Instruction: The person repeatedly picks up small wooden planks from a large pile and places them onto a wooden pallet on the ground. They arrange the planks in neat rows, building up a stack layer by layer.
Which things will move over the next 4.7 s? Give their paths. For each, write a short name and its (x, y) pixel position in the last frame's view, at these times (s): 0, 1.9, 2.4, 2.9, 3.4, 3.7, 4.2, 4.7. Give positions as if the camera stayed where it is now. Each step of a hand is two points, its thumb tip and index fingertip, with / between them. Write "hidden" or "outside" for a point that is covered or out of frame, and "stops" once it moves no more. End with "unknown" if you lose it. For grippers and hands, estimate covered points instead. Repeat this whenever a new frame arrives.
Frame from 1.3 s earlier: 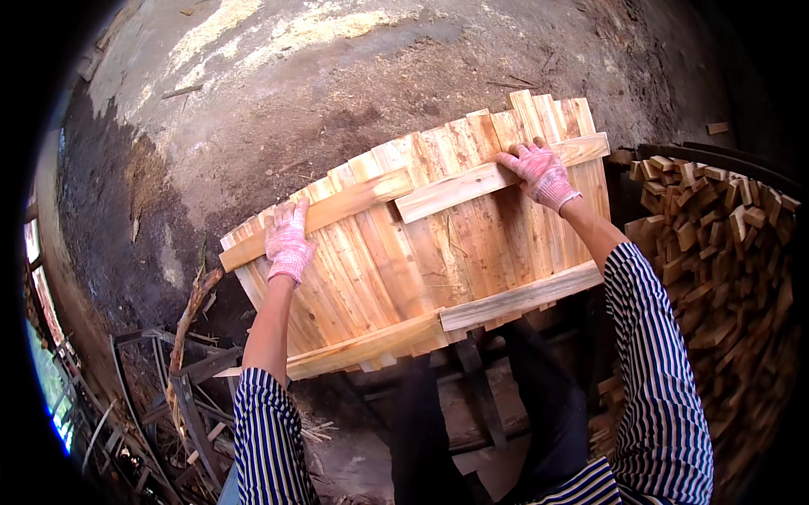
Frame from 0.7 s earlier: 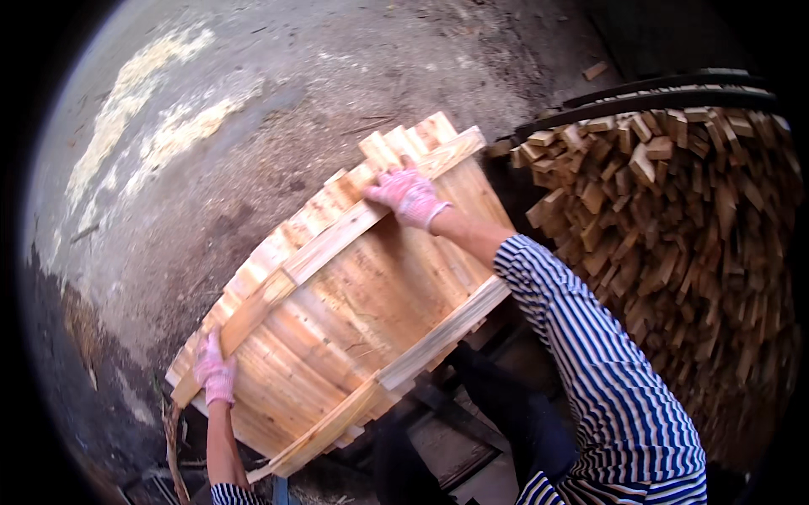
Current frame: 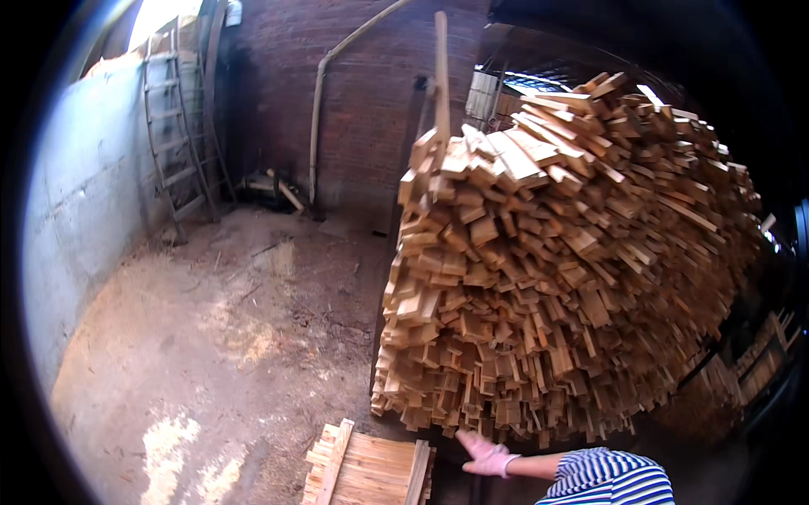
first bunch of wooden planks: hidden (548, 83) (584, 121) (563, 195) (464, 297) (346, 408) outside outside
left hand: outside (550, 64)/(560, 70) (559, 99)/(556, 109) (535, 216)/(522, 230) (451, 393)/(424, 375) (375, 468)/(358, 448) outside outside
right hand: (462, 472)/(459, 439) (564, 99)/(564, 70) (596, 130)/(603, 104) (599, 188)/(588, 177) (495, 359)/(468, 308) (417, 492)/(408, 425) outside/(368, 501) outside

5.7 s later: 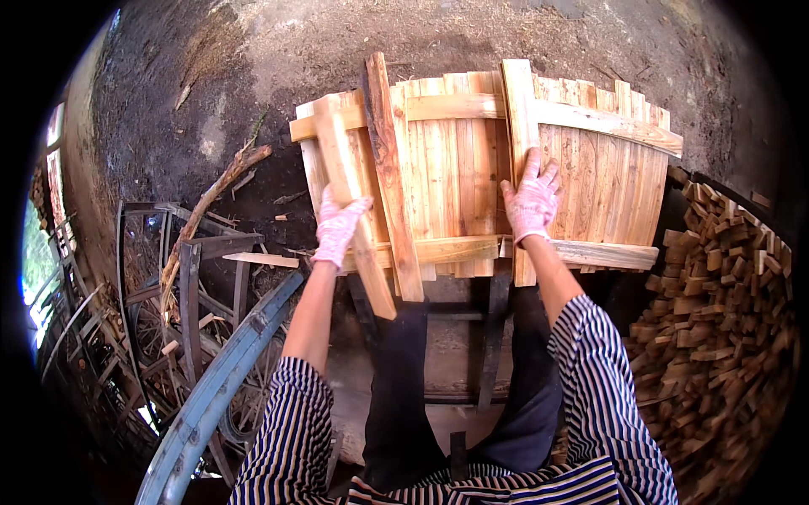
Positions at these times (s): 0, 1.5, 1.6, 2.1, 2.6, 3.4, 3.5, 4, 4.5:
first bunch of wooden planks: (351, 205) (317, 191) (322, 192) (331, 189) hidden hidden hidden hidden hidden
pale wide plank: (522, 164) (476, 175) (435, 180) (348, 196) hidden hidden hidden hidden hidden
left hand: (372, 199)/(345, 182) (328, 181)/(294, 168) (327, 181)/(295, 170) (307, 187)/(296, 177) (393, 256)/(407, 239) unknown
right hand: (503, 182)/(534, 149) (462, 197)/(482, 160) (422, 204)/(432, 167) (348, 235)/(353, 192) (711, 451)/(739, 451) unknown

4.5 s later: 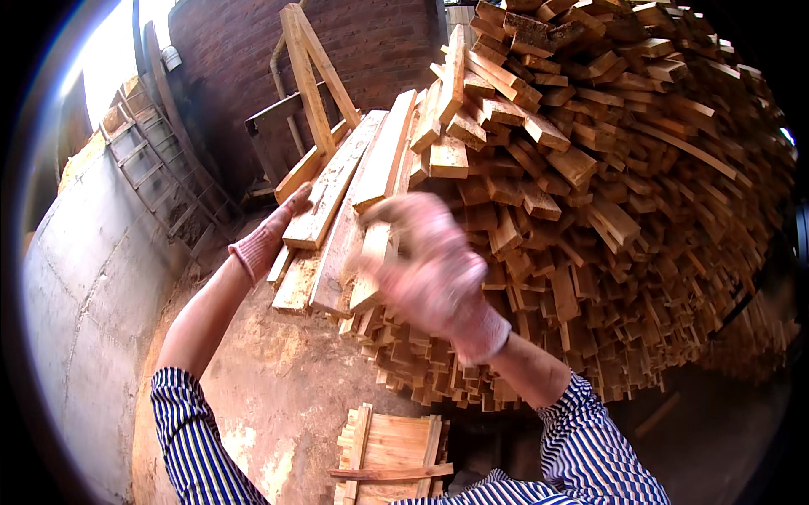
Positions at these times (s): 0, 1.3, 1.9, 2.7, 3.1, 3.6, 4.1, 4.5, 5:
dark bark-edged plank: (392, 473) (392, 473) (392, 473) (392, 473) (392, 480) (386, 502) (519, 470) (534, 454) (551, 435)
second bunch of wooden planks: (348, 208) (408, 494) outside (391, 443) (384, 451) (395, 448) (395, 448) (395, 448) hidden
left hand: (310, 186)/(318, 200) (396, 501)/(407, 494) outside (404, 447)/(394, 457) (397, 475)/(395, 482) (385, 498)/(381, 500) (438, 497)/(429, 490) (395, 482)/(389, 475) (370, 280)/(355, 245)
right hand: (352, 281)/(353, 225) (388, 494)/(390, 477) outside (395, 442)/(395, 420) (409, 464)/(397, 438) outside/(409, 483) outside/(531, 493) (513, 453)/(539, 423) (568, 144)/(621, 75)

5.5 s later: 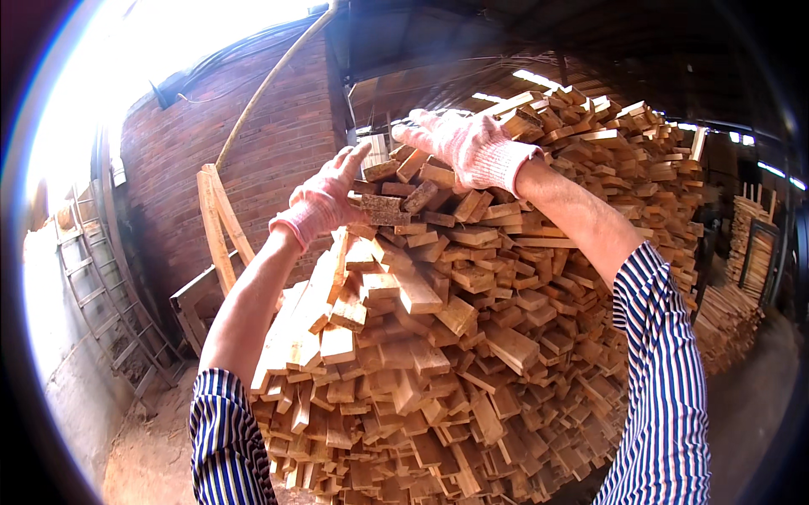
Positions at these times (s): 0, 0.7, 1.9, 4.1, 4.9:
third bunch of wooden planks: (394, 179) (372, 183) (382, 199) outside outside
left hand: (367, 222)/(370, 149) (370, 213)/(375, 163) (356, 244)/(319, 164) outside outside
right hand: (462, 179)/(405, 131) (393, 178)/(377, 153) (382, 209)/(369, 146) outside/(396, 499) outside

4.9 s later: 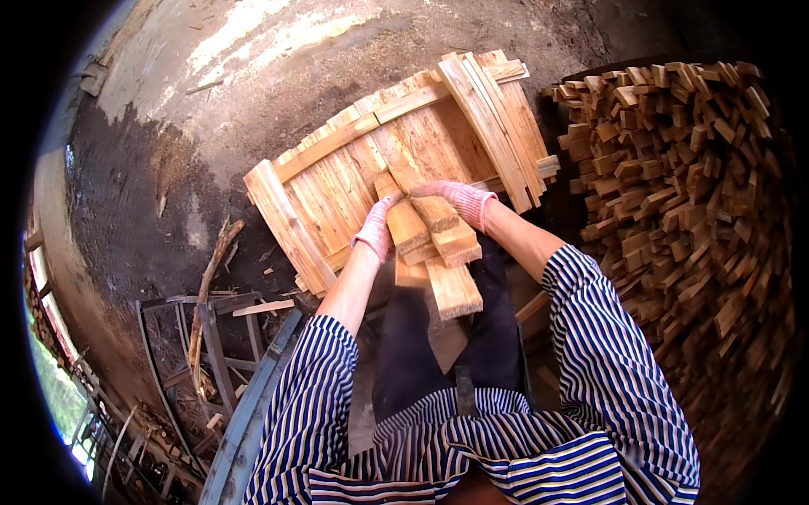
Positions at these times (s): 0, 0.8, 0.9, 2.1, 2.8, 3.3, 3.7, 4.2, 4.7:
third bunch of wooden planks: (427, 234) (433, 158) (424, 157) (440, 154) hidden hidden hidden hidden hidden
narrow brown plank: hidden (474, 151) (466, 149) (537, 300) (525, 292) stops
left hand: (403, 188)/(414, 198) (444, 178)/(409, 163) (447, 180)/(415, 165) (463, 208)/(449, 192) unknown
right hand: (417, 189)/(408, 198) (459, 177)/(454, 158) (503, 200)/(506, 200) (512, 353)/(534, 360) unknown

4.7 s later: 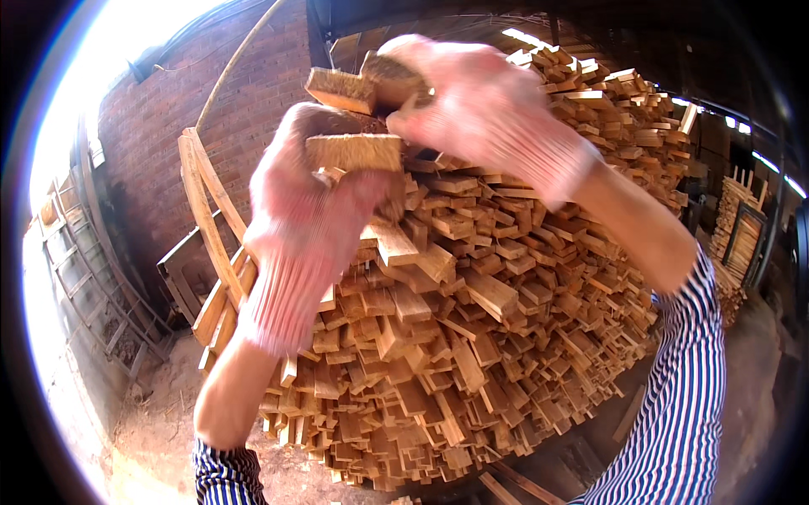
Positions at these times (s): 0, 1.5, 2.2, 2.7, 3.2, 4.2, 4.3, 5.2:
fourth bunch of wooden planks: (367, 120) (409, 406) outside outside outside outside outside outside
left hand: (406, 177)/(366, 137) (436, 481)/(400, 450) outside outside outside outside outside outside
right hand: (412, 132)/(404, 82) (452, 467)/(441, 428) outside outside outside outside outside outside

